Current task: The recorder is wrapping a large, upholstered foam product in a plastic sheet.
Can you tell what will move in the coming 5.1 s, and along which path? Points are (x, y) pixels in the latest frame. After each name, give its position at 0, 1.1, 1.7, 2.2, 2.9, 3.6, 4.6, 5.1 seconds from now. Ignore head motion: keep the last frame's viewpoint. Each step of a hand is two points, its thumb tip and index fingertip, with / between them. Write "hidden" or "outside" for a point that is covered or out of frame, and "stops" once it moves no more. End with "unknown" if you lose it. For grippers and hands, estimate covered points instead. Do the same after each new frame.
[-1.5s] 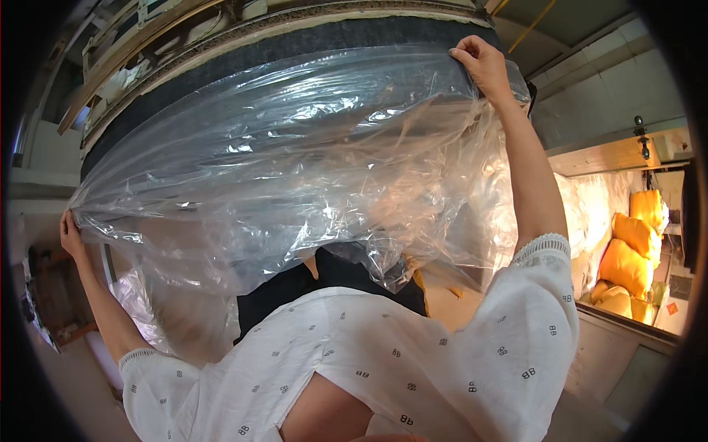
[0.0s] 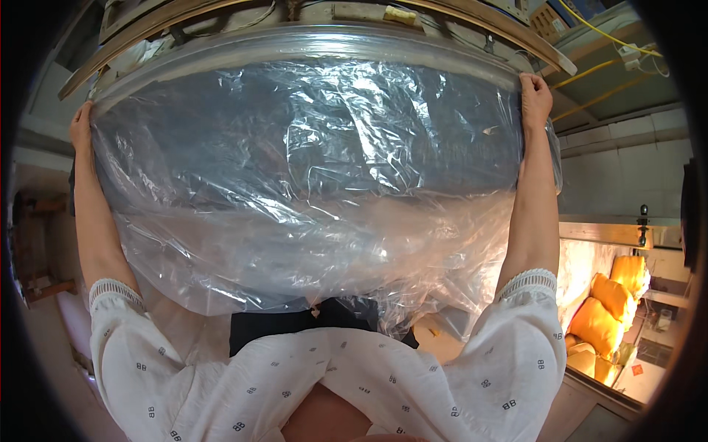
clear plastic sheet: (315, 177) (321, 188) (377, 225) (409, 209) (347, 208) (264, 204) (319, 211) (338, 215)
left hand: (90, 100)/(90, 101) (51, 130)/(45, 126) (356, 90)/(350, 86) (83, 186)/(84, 188) (80, 170)/(80, 173) (100, 125)/(103, 125) (94, 124)/(92, 127) (98, 143)/(97, 141)
right hand: (526, 76)/(525, 79) (531, 127)/(530, 138) (513, 286)/(518, 287) (633, 154)/(640, 151) (546, 124)/(542, 120) (171, 198)/(172, 172) (512, 239)/(485, 217) (516, 240)/(513, 239)

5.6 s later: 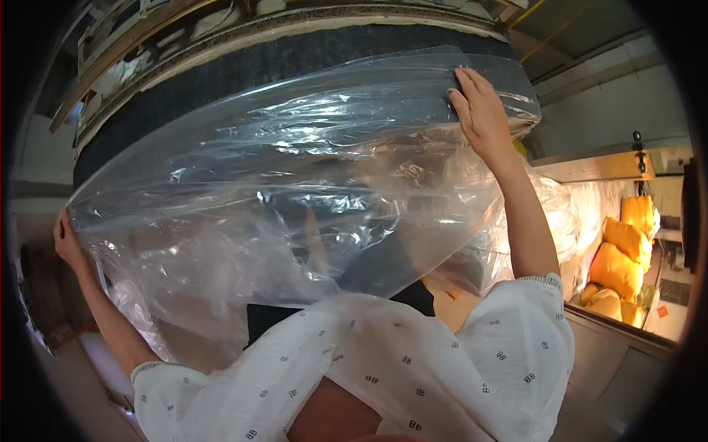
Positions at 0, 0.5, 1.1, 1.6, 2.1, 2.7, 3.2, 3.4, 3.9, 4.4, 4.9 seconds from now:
clear plastic sheet: (299, 188) (311, 195) (264, 164) (345, 176) (367, 224) (262, 163) (267, 133) (259, 131) (254, 118) (266, 110) (278, 141)
left hand: (64, 214)/(62, 210) (63, 292)/(62, 286) (26, 271)/(25, 265) (41, 279)/(42, 264) (183, 233)/(186, 236) (75, 184)/(74, 183) (83, 133)/(85, 132) (77, 135)/(77, 137) (72, 136)/(72, 137) (59, 142)/(61, 148) (78, 130)/(78, 132)
right hand: (457, 93)/(464, 70) (464, 75)/(468, 68) (523, 30)/(525, 30) (597, 180)/(598, 179) (572, 194)/(572, 192) (473, 24)/(474, 24) (467, 17)/(469, 21) (462, 13)/(466, 16) (486, 11)/(489, 14) (466, 1)/(465, 2) (468, 15)/(470, 17)

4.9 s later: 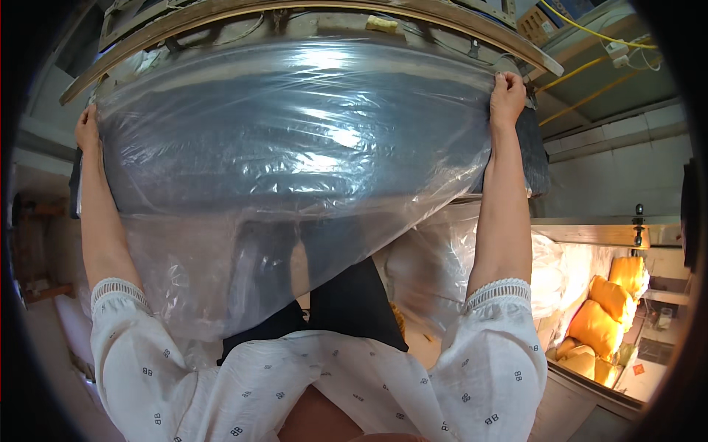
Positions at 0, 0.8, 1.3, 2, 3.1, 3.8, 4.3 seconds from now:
clear plastic sheet: (288, 171) (287, 167) (263, 191) (276, 251) (319, 299) (364, 250) (372, 178)
left hand: (92, 104)/(92, 105) (86, 107)/(90, 109) (33, 166)/(35, 160) (187, 124)/(191, 108) (434, 214)/(431, 210) (88, 137)/(86, 132) (66, 206)/(67, 207)
right hand: (502, 74)/(503, 77) (511, 77)/(519, 85) (464, 109)/(478, 115) (442, 176)/(435, 160) (467, 241)/(474, 240) (543, 269)/(546, 263) (548, 147)/(558, 139)

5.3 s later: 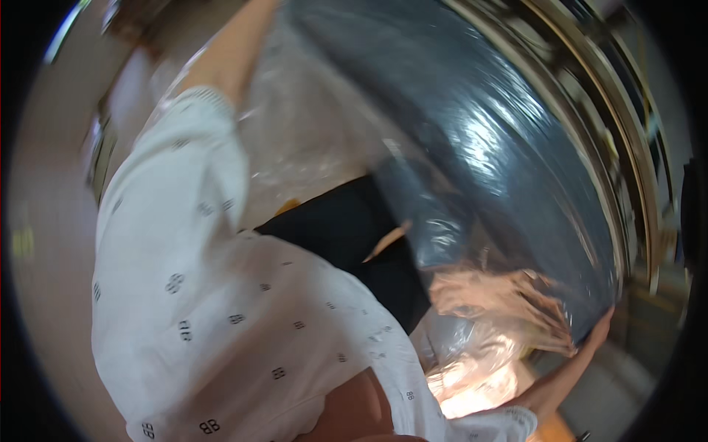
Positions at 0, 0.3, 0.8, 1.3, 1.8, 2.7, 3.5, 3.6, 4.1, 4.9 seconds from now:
clear plastic sheet: (431, 160) (416, 157) (402, 124) (359, 114) (347, 136) (458, 186) (450, 219) (443, 206) (414, 168) (426, 192)
right hand: (611, 290)/(611, 291) (574, 214)/(562, 203) (282, 143)/(287, 132) (380, 194)/(376, 170) (562, 238)/(560, 225) (467, 273)/(507, 237) (543, 343)/(567, 343) (548, 337)/(567, 335) (565, 320)/(583, 331) (575, 275)/(574, 277)

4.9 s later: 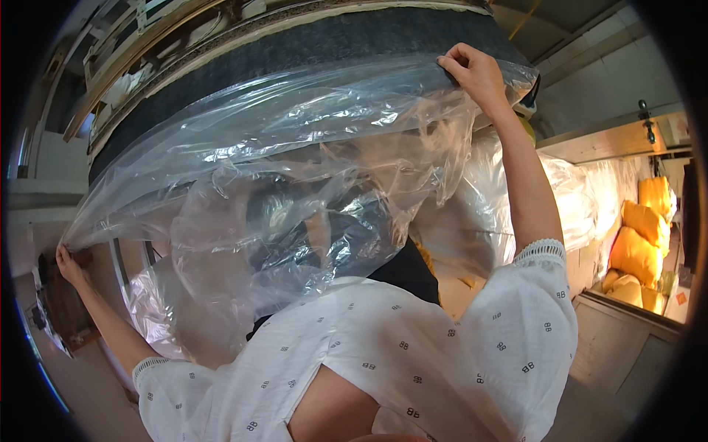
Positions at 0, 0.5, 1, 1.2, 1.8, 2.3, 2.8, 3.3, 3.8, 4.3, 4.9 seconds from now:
clear plastic sheet: (293, 177) (255, 164) (282, 141) (283, 136) (287, 137) (279, 166) (337, 160) (389, 147) (290, 191) (277, 190) (280, 175)
left hand: (60, 248)/(61, 244) (54, 226)/(55, 220) (87, 151)/(89, 153) (89, 144)/(90, 148) (83, 161)/(86, 163) (55, 231)/(55, 242) (249, 70)/(246, 70) (189, 115)/(187, 116) (115, 164)/(111, 164) (117, 161)/(114, 161) (115, 171)/(112, 170)
right hand: (444, 61)/(448, 63) outside outside outside outside (519, 146)/(512, 144) (447, 149)/(442, 144) (565, 74)/(565, 73) (462, 95)/(466, 85) (412, 133)/(404, 134) (410, 40)/(415, 39)

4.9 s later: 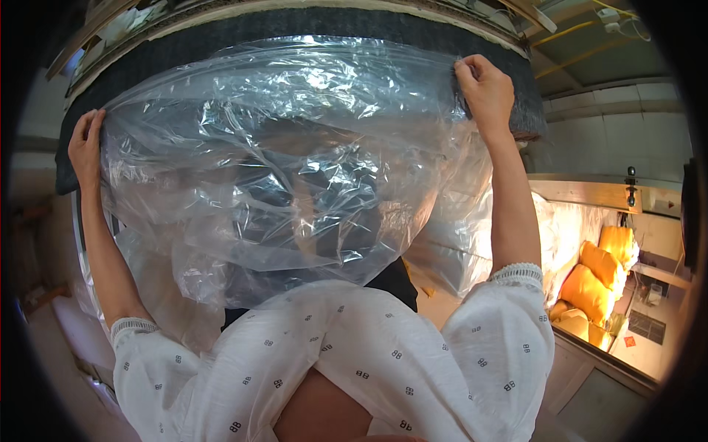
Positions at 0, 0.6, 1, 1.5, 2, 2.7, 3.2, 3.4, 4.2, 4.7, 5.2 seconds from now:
clear plastic sheet: (293, 166) (286, 179) (273, 140) (278, 128) (277, 123) (282, 179) (274, 247) (281, 238) (344, 148) (340, 149) (334, 140)
left hand: (97, 117)/(94, 115) (65, 209)/(68, 201) (102, 75)/(106, 76) (120, 43)/(115, 51) (102, 52)/(102, 58) (103, 93)/(101, 78) (376, 167)/(398, 158) (320, 275)/(332, 274) (99, 160)/(97, 154) (47, 179)/(45, 177) unknown
right hand: (462, 67)/(464, 67) (468, 32)/(465, 31) (456, 11)/(457, 14) (455, 9)/(471, 16) (487, 9)/(484, 21) (445, 102)/(429, 102) (409, 209)/(386, 163) (397, 122)/(376, 125) (538, 86)/(546, 73) (532, 75)/(537, 74) (540, 81)/(538, 77)

